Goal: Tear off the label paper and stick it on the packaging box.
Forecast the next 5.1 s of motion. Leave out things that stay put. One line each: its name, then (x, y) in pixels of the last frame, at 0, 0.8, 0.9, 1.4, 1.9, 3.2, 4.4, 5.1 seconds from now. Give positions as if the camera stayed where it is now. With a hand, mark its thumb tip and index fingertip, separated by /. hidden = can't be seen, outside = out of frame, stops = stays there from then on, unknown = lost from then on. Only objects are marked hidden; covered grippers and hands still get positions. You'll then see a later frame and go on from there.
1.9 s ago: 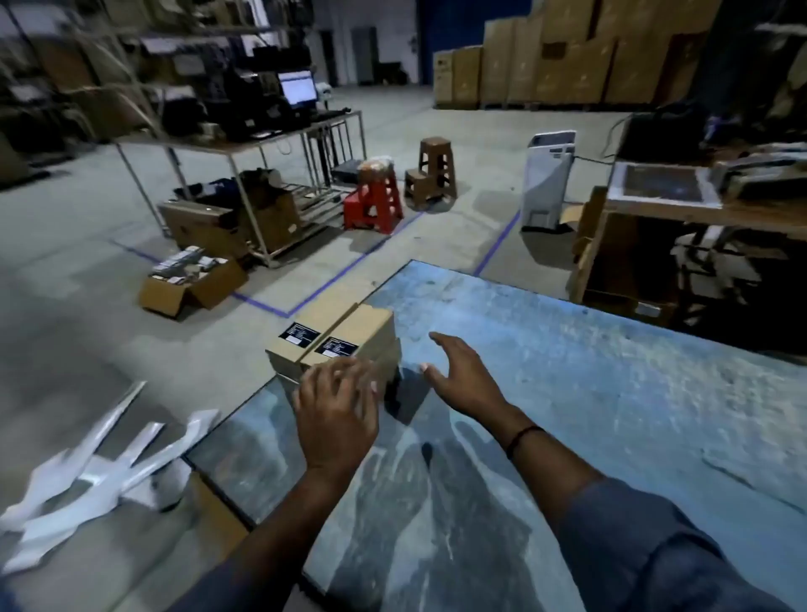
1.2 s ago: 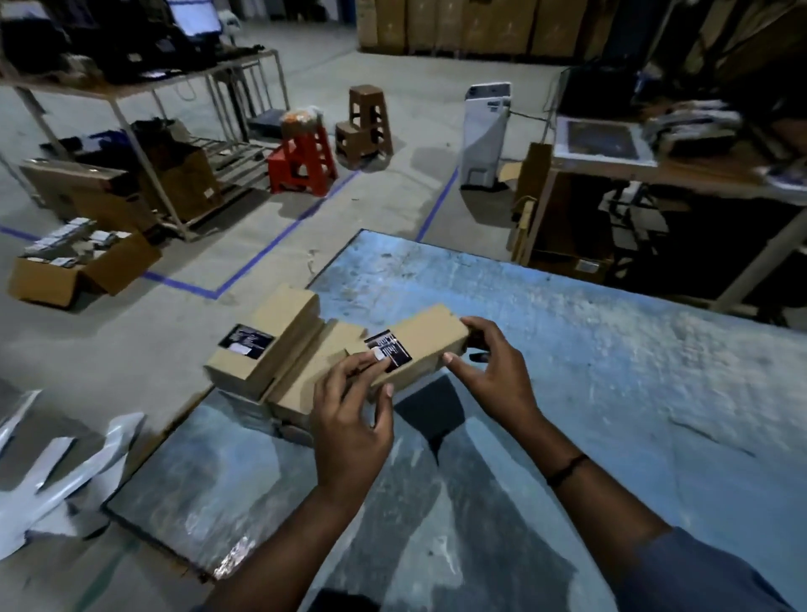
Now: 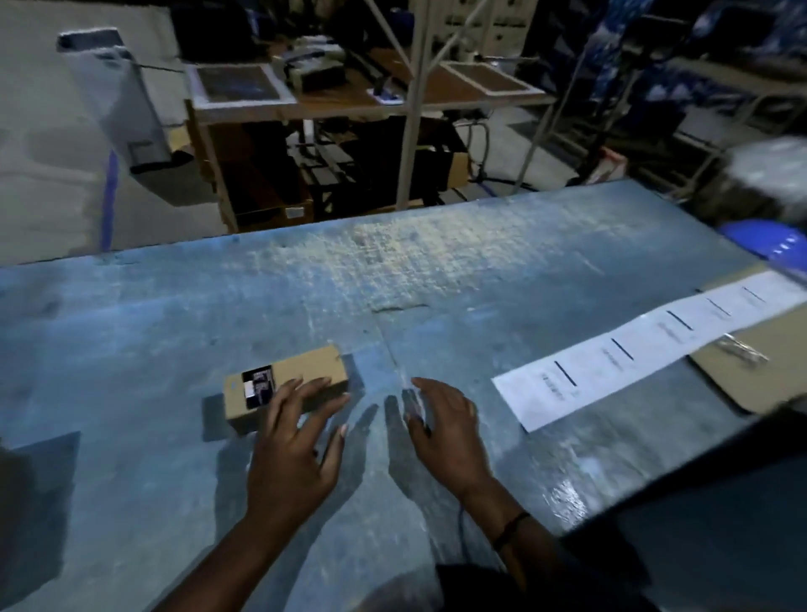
long white strip of labels: (656, 341) (692, 334) (677, 335) (548, 392) (524, 428) (493, 393) (501, 390) (492, 401)
white barcode shipping label: (542, 391) (539, 395) (523, 399) (369, 474) (341, 492) (342, 457) (327, 433) (254, 465)
white barcode shipping label: (600, 363) (602, 369) (589, 372) (476, 422) (423, 469) (407, 450) (409, 445) (418, 446)
left hand: (339, 424)/(342, 399) (518, 406)/(497, 380) (501, 407)/(488, 390) (343, 466)/(339, 457) (330, 468)/(303, 411) (383, 484)/(340, 406) (310, 443)/(320, 456) (188, 433)/(177, 459)
right hand: (412, 415)/(414, 382) (539, 425)/(553, 404) (526, 434)/(538, 412) (420, 439)/(412, 412) (381, 427)/(373, 417) (366, 419)/(353, 403) (398, 406)/(383, 388) (388, 404)/(371, 385)

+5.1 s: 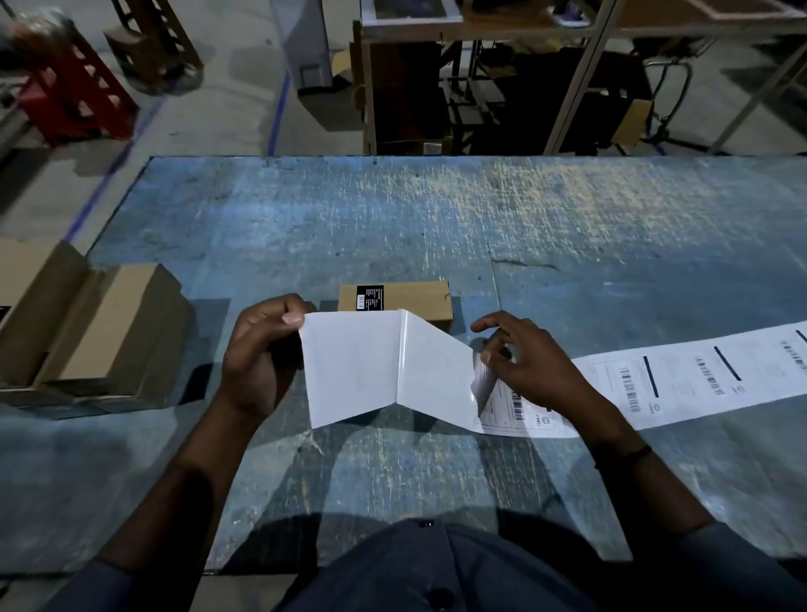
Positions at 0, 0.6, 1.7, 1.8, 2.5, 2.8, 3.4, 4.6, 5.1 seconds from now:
long white strip of labels: (605, 389) (567, 381) stops
white barcode shipping label: (353, 363) (375, 296) (424, 356) (424, 354) (422, 305) (420, 306) (418, 310) (408, 311) (405, 322)
left hand: (305, 317)/(294, 336) (343, 278)/(342, 291) (385, 328)/(389, 328) (384, 330)/(387, 331) (366, 288)/(363, 288) (377, 288)/(365, 291) (385, 292)/(367, 294) (386, 291)/(368, 298) (386, 296)/(397, 281)
right hand: (485, 355)/(473, 330) (445, 359)/(461, 304) (464, 337)/(470, 321) (461, 345)/(462, 342) (445, 288)/(449, 289) (445, 293)/(449, 294) (441, 294)/(445, 294) (404, 320)/(420, 289) (424, 323)/(407, 285)

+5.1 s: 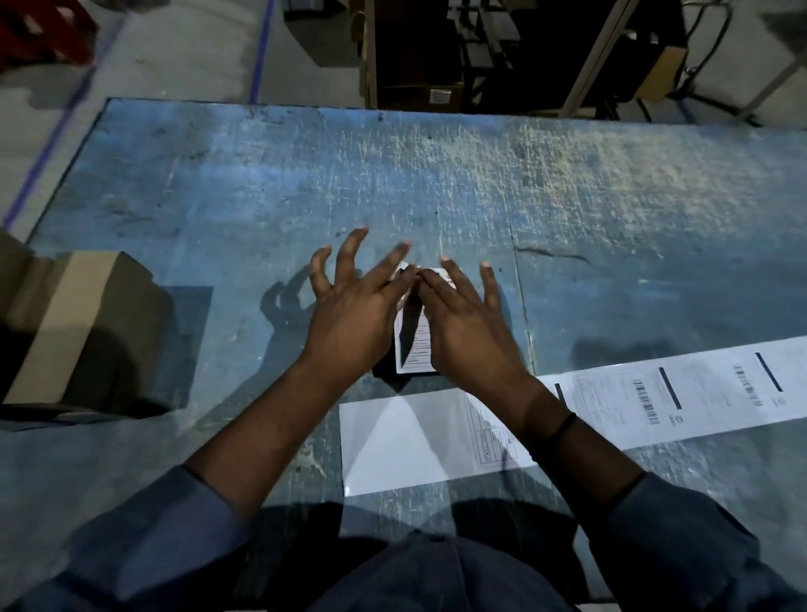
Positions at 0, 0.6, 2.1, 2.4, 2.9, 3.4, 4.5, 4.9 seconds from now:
small cardboard box with black sticker: (406, 315) (406, 315) (420, 333) stops
white barcode shipping label: (417, 326) (416, 321) (441, 305) (439, 309) (437, 313) (441, 315) (439, 312) (433, 312)
left hand: (397, 297)/(410, 278) (392, 303)/(391, 276) (394, 346)/(417, 298) (399, 353)/(423, 287) (404, 337)/(421, 293) (439, 316)/(426, 298) (402, 329)/(423, 295) (406, 324)/(403, 280)
right hand: (439, 327)/(421, 282) (430, 328)/(422, 281) (457, 339)/(440, 302) (457, 337)/(438, 289) (454, 337)/(438, 296) (450, 295)/(443, 291) (474, 334)/(455, 304) (457, 326)/(467, 285)

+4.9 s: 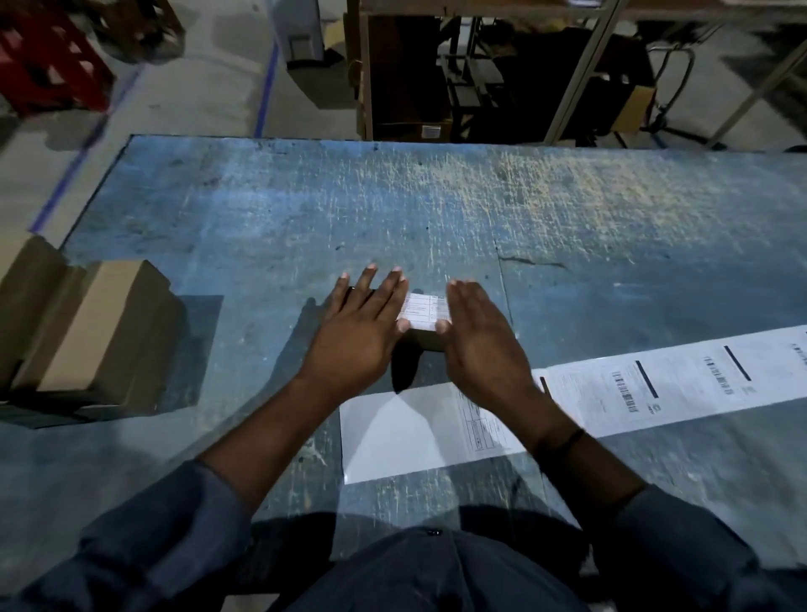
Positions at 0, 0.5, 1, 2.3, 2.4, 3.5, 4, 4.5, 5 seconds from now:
small cardboard box with black sticker: (416, 322) (398, 318) (404, 330) (406, 336) (407, 337) (407, 336) (412, 329) (629, 269) (666, 270)
white barcode shipping label: (425, 310) (421, 313) (425, 326) (429, 334) (429, 334) (429, 333) (430, 334) (633, 282) (678, 280)
left hand: (400, 321)/(397, 284) (375, 330)/(388, 323) (389, 354)/(390, 299) (400, 369)/(396, 303) (409, 369)/(397, 312) (403, 367)/(397, 300) (386, 339)/(406, 326) (564, 305)/(570, 274) (564, 305)/(566, 274)
right hand: (446, 323)/(455, 286) (445, 329)/(449, 294) (447, 353)/(453, 321) (440, 375)/(445, 315) (440, 376)/(445, 314) (437, 375)/(441, 307) (431, 366)/(423, 311) (608, 305)/(642, 278) (591, 299)/(625, 268)

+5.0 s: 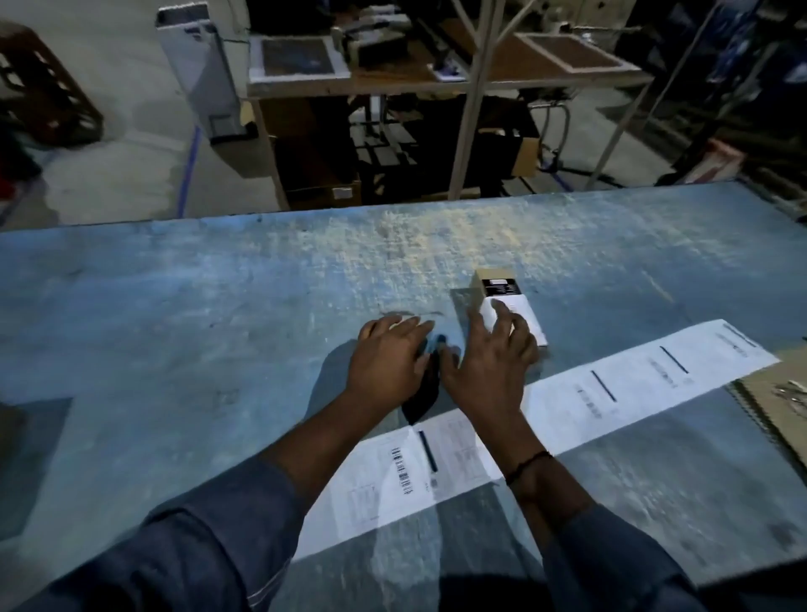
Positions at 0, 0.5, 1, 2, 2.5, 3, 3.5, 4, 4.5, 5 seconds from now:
small cardboard box with black sticker: outside outside outside (252, 385) (295, 370) (299, 359) stops
long white strip of labels: (549, 415) (549, 415) (549, 415) (549, 415) (549, 415) (476, 445) (422, 489) (408, 490) (380, 496) (372, 485)
white barcode shipping label: (388, 477) (388, 477) (388, 477) (388, 477) (388, 477) (366, 485) (287, 521) (278, 526) (247, 548) (248, 553)
left hand: (425, 356)/(426, 325) (13, 501)/(6, 461) outside (157, 385)/(163, 375) (228, 398)/(219, 365) (298, 502)/(282, 447) (238, 551)/(223, 494) (231, 547)/(220, 497) (211, 535)/(218, 516) (206, 539)/(213, 517)
right hand: (449, 346)/(475, 312) (80, 447)/(89, 403) outside (291, 359)/(313, 340) (340, 363)/(342, 352) (366, 449)/(360, 425) (265, 538)/(273, 487) (261, 535)/(277, 511) (213, 519)/(235, 515) (214, 517)/(226, 518)

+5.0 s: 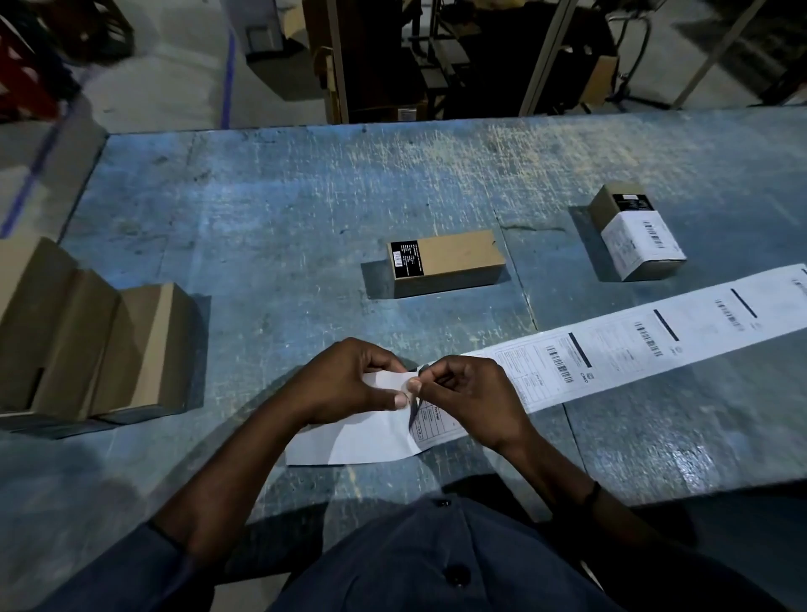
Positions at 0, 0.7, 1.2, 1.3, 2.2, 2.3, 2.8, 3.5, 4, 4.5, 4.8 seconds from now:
long white strip of labels: (567, 362) (573, 355) (569, 356) (572, 356) (560, 353) (560, 351) (560, 354) (572, 332) (573, 329) (568, 332) (558, 329)
white barcode shipping label: (438, 416) (435, 419) (432, 423) (428, 422) (422, 429) (422, 430) (435, 414) (472, 354) (465, 356) stops
left hand: (409, 400)/(410, 384) (408, 401)/(410, 378) (403, 400)/(404, 382) (399, 386)/(401, 380) (385, 384)/(396, 382) (386, 389)/(398, 385) (368, 372)/(384, 369) (379, 349)/(397, 345) (421, 386)/(414, 347) (415, 386)/(411, 336) (401, 379)/(398, 330)
right hand: (413, 384)/(419, 387) (413, 385)/(420, 387) (408, 390)/(416, 389) (404, 397)/(415, 393) (388, 390)/(411, 396) (393, 393)/(410, 401) (425, 378)/(424, 391) (499, 370)/(496, 383) (457, 364)/(454, 395) (434, 399)/(443, 412) (468, 391)/(475, 407)

